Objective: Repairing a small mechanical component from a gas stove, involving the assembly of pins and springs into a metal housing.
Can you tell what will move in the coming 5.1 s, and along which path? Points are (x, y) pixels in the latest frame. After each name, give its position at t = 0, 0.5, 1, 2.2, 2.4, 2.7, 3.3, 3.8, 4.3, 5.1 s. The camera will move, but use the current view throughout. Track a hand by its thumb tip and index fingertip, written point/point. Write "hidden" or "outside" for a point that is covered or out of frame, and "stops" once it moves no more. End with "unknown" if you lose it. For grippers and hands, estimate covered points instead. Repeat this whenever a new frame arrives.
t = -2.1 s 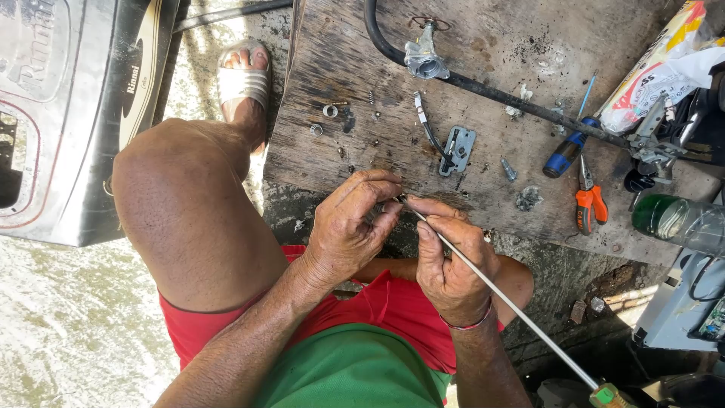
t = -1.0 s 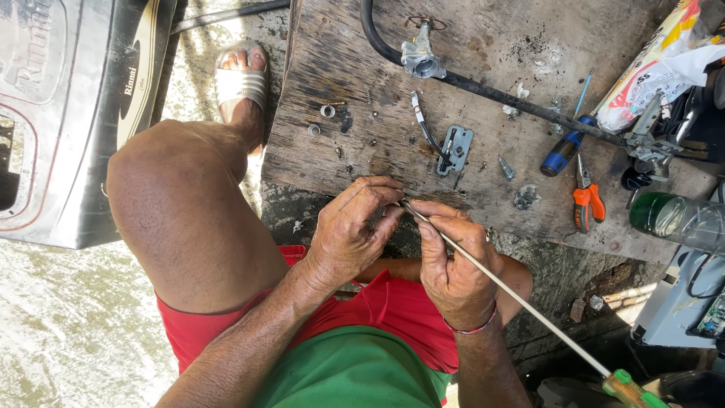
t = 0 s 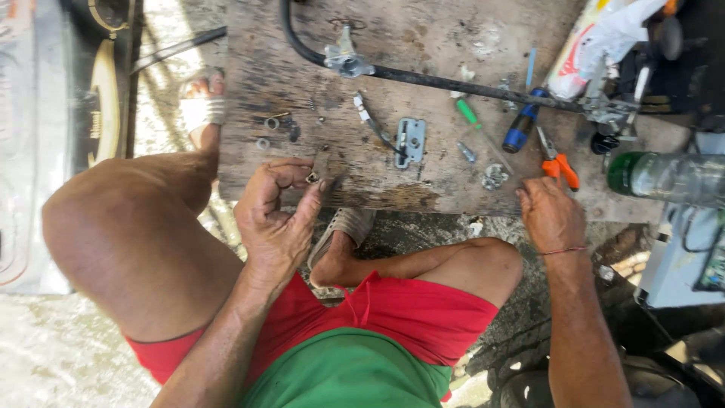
long green-handled screwdriver: (492, 145) (490, 129) (489, 137) stops
brass valve core: (313, 178) (223, 177) (216, 174) (267, 167) stops
left hand: (320, 179)/(306, 173) (230, 178)/(214, 181) (226, 171)/(206, 173) (270, 170)/(261, 164) (273, 177)/(261, 165) (275, 179)/(265, 168) (250, 194)/(238, 154) (134, 23)/(154, 32) (223, 50)/(229, 47) outside
right hand: (522, 194)/(523, 185) (515, 175)/(523, 162) (374, 172)/(357, 168) (309, 114)/(301, 91) (316, 114)/(307, 97) (316, 115)/(307, 100) (311, 103)/(296, 91) (349, 192)/(350, 176) (363, 210)/(369, 196) (352, 199)/(355, 187)

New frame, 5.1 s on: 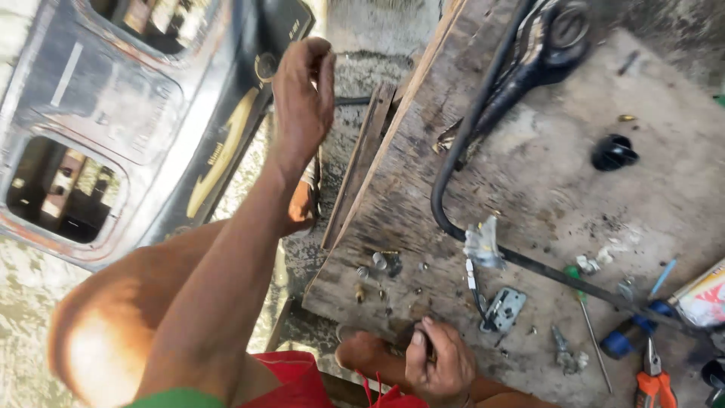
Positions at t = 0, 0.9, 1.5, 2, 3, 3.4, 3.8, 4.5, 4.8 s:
small coil spring: hidden hidden outside outside outside outside (337, 385) outside outside
thin brass pin: (390, 253) (390, 253) (390, 253) hidden hidden hidden (428, 273) outside outside
right hand: (420, 334)/(426, 319) outside outside outside (409, 265)/(405, 256) (404, 238)/(408, 235) (443, 281)/(435, 273) outside outside

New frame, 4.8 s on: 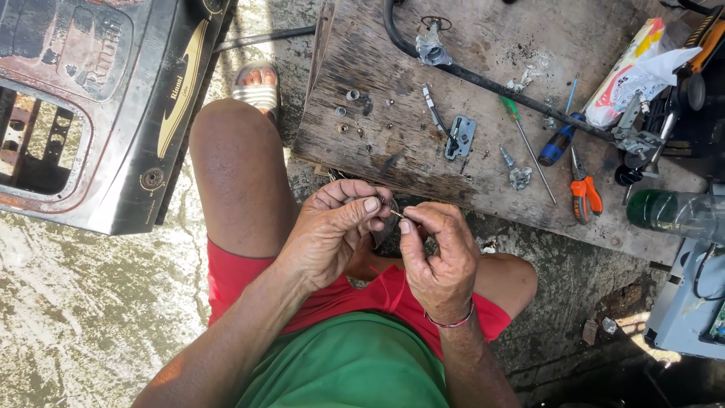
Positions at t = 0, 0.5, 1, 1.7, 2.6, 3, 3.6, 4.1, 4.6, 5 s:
small coil spring: (382, 202) (383, 211) (392, 216) (399, 223) (404, 232) (417, 227) (411, 220) (404, 200) (410, 189) (423, 158)
thin brass pin: (397, 213) (402, 221) (410, 219) (408, 222) (412, 230) hidden hidden hidden (404, 170) (414, 171)
left hand: (377, 201)/(375, 190) (382, 209)/(378, 198) (395, 221)/(392, 203) (401, 227)/(406, 213) (404, 237)/(408, 224) (415, 228)/(411, 208) (407, 218)/(396, 204) (400, 197)/(391, 189) (389, 181)/(386, 175) (350, 145)/(336, 119)
right hand: (409, 219)/(408, 210) (415, 226)/(433, 216) (422, 230)/(441, 217) (416, 229)/(436, 214) (420, 233)/(442, 206) (429, 235)/(434, 224) (416, 224)/(418, 220) (405, 205)/(413, 201) (414, 190)/(421, 186) (430, 162)/(431, 158)

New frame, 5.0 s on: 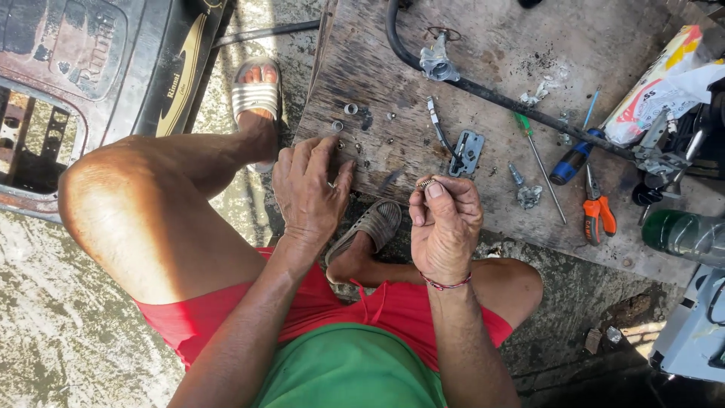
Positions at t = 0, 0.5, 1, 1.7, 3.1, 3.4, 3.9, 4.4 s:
brass valve core: (339, 151) (340, 154) (408, 219) (440, 244) (440, 240) (438, 242) (435, 244) (446, 248)
small coil spring: (425, 184) (424, 188) (446, 223) (448, 247) (448, 241) (445, 242) (441, 244) (452, 247)
thin brass pin: (410, 220) (423, 221) (435, 221) hidden hidden hidden hidden hidden
left hand: (348, 164)/(333, 138) (341, 157)/(339, 146) (408, 221)/(408, 209) (439, 244)/(442, 234) (442, 242)/(446, 233) (436, 243)/(444, 235) (435, 245)/(442, 237) (443, 252)/(448, 246)
right hand: (432, 188)/(434, 184) (431, 190)/(432, 188) (451, 230)/(459, 230) (448, 252)/(460, 251) (458, 242)/(460, 237) (455, 244)/(456, 238) (450, 250)/(449, 243) (460, 257)/(458, 247)

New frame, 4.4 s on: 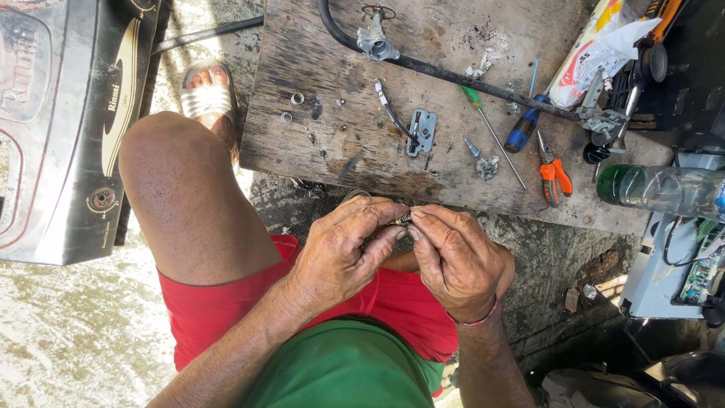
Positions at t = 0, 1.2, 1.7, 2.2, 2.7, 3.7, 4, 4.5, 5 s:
brass valve core: (401, 219) (407, 232) (413, 244) (427, 273) (440, 311) (430, 333) (437, 323) (438, 273) (455, 259)
small coil spring: (408, 219) hidden (419, 243) (433, 271) hidden hidden hidden hidden hidden
left hand: (400, 224)/(404, 218) (408, 235)/(414, 224) (411, 248)/(420, 237) (425, 277)/(433, 264) (442, 321)/(450, 310) (424, 334)/(431, 316) (419, 336)/(424, 316) (430, 285)/(435, 268) (448, 261)/(451, 243)
right hand: (417, 227)/(415, 218) (419, 238)/(417, 233) (422, 248)/(428, 241) (435, 274)/(444, 265) (448, 312)/(447, 303) (432, 340)/(453, 335) (453, 327)/(466, 319) (456, 285)/(463, 280) (465, 270)/(474, 268)

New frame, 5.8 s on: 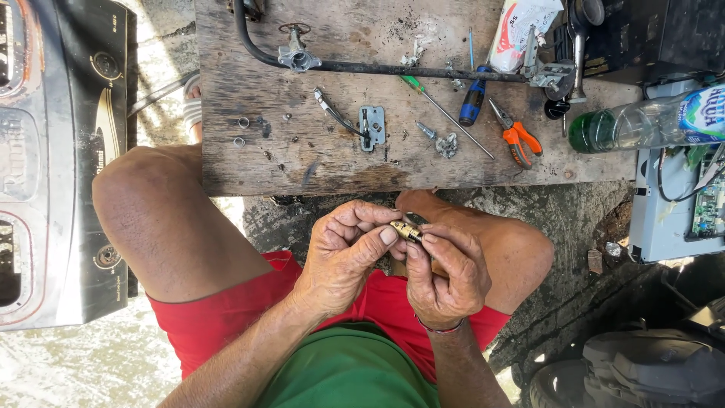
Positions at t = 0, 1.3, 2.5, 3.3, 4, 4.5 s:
brass valve core: (406, 230) (359, 174) (323, 155) (321, 113) (296, 60) (296, 59)
left hand: (397, 232)/(399, 214) (351, 172)/(361, 158) (319, 155)/(329, 145) (267, 105)/(266, 76) (287, 70)/(275, 37) (289, 70)/(272, 35)
right hand: (412, 241)/(426, 239) (371, 191)/(373, 186) (321, 164)/(328, 154) (332, 127)/(333, 119) (303, 66)/(303, 63) (300, 63)/(302, 57)

